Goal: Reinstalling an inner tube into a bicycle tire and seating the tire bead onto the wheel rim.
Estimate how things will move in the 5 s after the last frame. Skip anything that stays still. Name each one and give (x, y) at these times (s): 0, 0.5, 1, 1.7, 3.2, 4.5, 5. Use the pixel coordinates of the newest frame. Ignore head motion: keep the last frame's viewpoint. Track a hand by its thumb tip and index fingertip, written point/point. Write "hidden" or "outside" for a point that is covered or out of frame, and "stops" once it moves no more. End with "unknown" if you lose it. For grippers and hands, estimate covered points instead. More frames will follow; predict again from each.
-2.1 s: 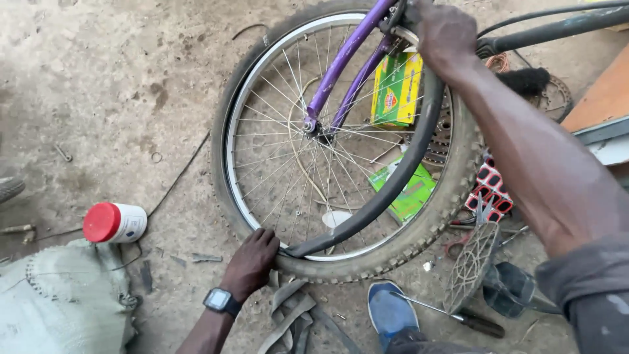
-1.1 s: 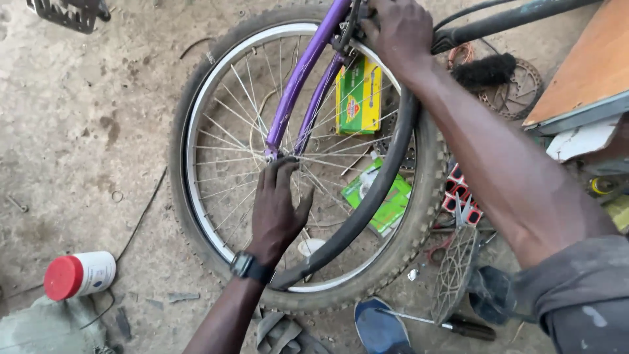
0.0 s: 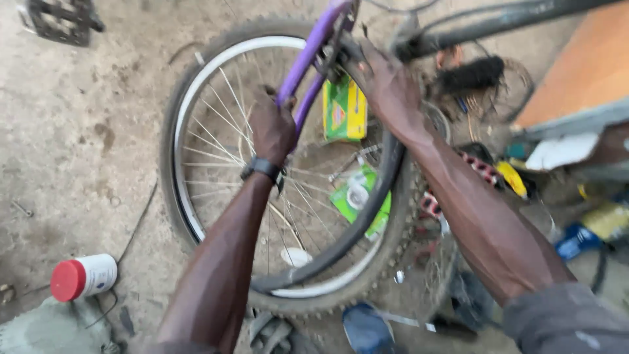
black rubber inner tube: (376, 197) (381, 176) (387, 174) (378, 169) (377, 177) (382, 185) (406, 184)
left hand: (292, 107)/(279, 100) (291, 50)/(299, 81) (310, 66)/(310, 70) (334, 44)/(325, 50) (321, 66)/(316, 58) (322, 64)/(323, 61) (325, 61)/(316, 56)
right hand: (366, 72)/(365, 47) (348, 44)/(364, 63) (358, 47)/(357, 58) (349, 41)/(353, 48) (351, 53)/(339, 56) (361, 60)/(347, 53) (402, 88)/(377, 78)

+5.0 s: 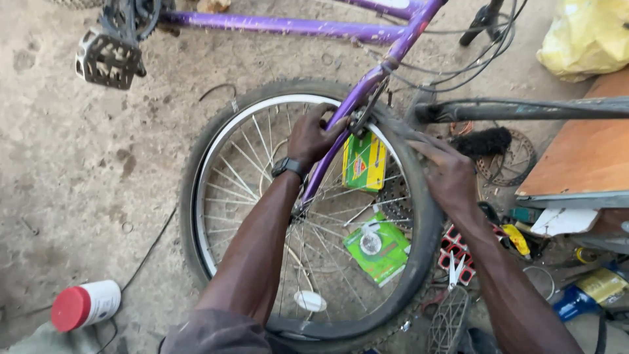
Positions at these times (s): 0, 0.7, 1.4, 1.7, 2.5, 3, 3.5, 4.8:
black rubber inner tube: (425, 246) (426, 280) (418, 274) (417, 296) (414, 296) (399, 316) (384, 310) (395, 262)
bicycle front wheel with knobby tire: (309, 214) (314, 217) (302, 232) (300, 239) (300, 243) (296, 260) (290, 269) (290, 262)
left hand: (353, 121)/(343, 112) (353, 115)/(340, 112) (254, 351)/(251, 342) outside/(257, 349) outside/(263, 341) outside/(287, 353) outside outside/(363, 346)
right hand: (425, 157)/(403, 146) (410, 177)/(394, 169) outside outside outside outside outside/(341, 348) (408, 340)/(380, 323)

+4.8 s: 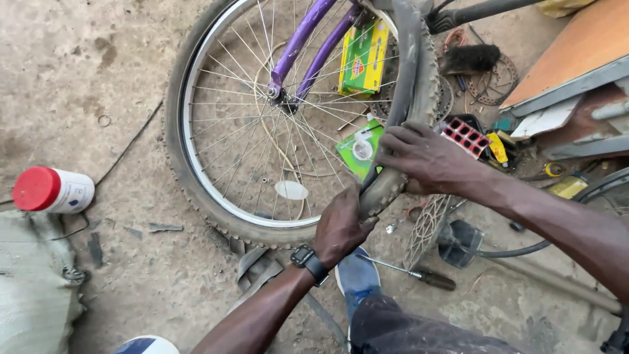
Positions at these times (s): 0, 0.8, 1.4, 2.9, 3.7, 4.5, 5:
black rubber inner tube: (401, 98) (376, 128) (374, 118) (375, 113) hidden hidden hidden
bicycle front wheel with knobby tire: (297, 103) (279, 114) (280, 114) (278, 108) (277, 102) (282, 109) (280, 111)
left hand: (378, 224)/(362, 195) (293, 265)/(290, 225) (300, 261)/(296, 229) (367, 206)/(362, 173) (368, 205)/(362, 177) (275, 224)/(262, 200) (201, 219)/(204, 236)
right hand: (405, 185)/(382, 163) (336, 240)/(325, 197) (367, 220)/(338, 192) (377, 139)/(371, 120) (369, 116)/(385, 109) (396, 85)/(412, 72) (387, 118)/(411, 105)

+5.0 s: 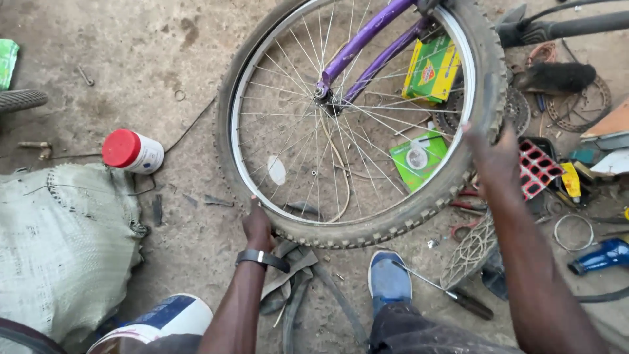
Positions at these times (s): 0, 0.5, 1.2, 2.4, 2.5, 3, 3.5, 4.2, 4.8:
bicycle front wheel with knobby tire: (349, 106) (348, 113) (352, 108) (358, 117) (359, 113) (361, 112) (360, 117) (376, 106) (370, 105)
left hand: (256, 198)/(253, 213) (249, 193)/(251, 204) (249, 197)/(263, 203) (247, 175)/(255, 191) (250, 179)/(251, 199) (246, 184)/(244, 199) (464, 133)/(468, 119) (475, 112)/(475, 116) (469, 119)/(468, 126)
right hand: (463, 130)/(491, 119) (440, 174)/(454, 164) (480, 124)/(482, 121) (488, 112)/(487, 123) (488, 115)/(489, 128) (498, 100)/(500, 111) (509, 99)/(493, 110) (515, 90)/(504, 96) (487, 110)/(493, 117)

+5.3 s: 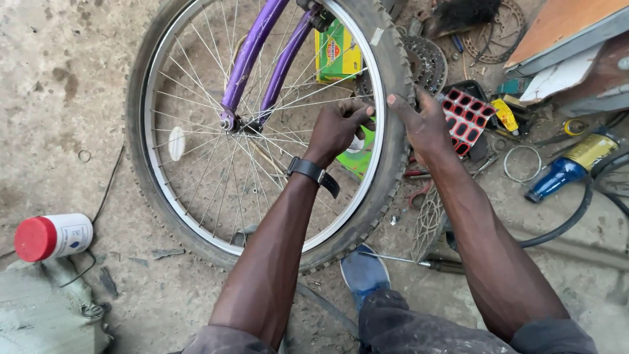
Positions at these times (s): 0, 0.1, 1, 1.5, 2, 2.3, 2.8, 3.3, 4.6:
left hand: (375, 109)/(374, 114) (375, 108)/(373, 115) (375, 106)/(375, 122) (375, 106)/(378, 120) (374, 107)/(377, 123) (374, 106)/(376, 124) (374, 107)/(375, 110) (371, 103)/(371, 116) (364, 97)/(374, 115)
right hand: (387, 93)/(392, 90) (386, 97)/(408, 92) (392, 106)/(409, 84) (387, 111)/(408, 87) (381, 108)/(390, 84) (383, 104)/(396, 81) (386, 105)/(387, 83) (388, 104)/(389, 82) (392, 106)/(392, 86)

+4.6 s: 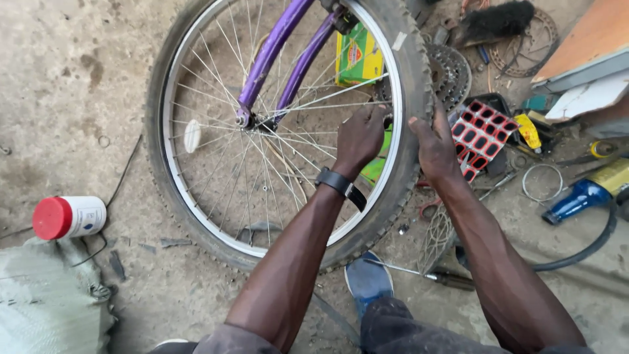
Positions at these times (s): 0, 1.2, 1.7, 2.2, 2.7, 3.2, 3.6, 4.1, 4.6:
left hand: (384, 105)/(392, 124) (385, 115)/(390, 123) (386, 116)/(390, 124) (387, 118)/(392, 125) (389, 120)/(391, 125) stops
right hand: (411, 116)/(413, 95) (408, 114)/(425, 97) (406, 119)/(417, 102) (411, 121)/(423, 109) (413, 121)/(429, 103) (411, 121)/(424, 106) (408, 123)/(429, 108) stops

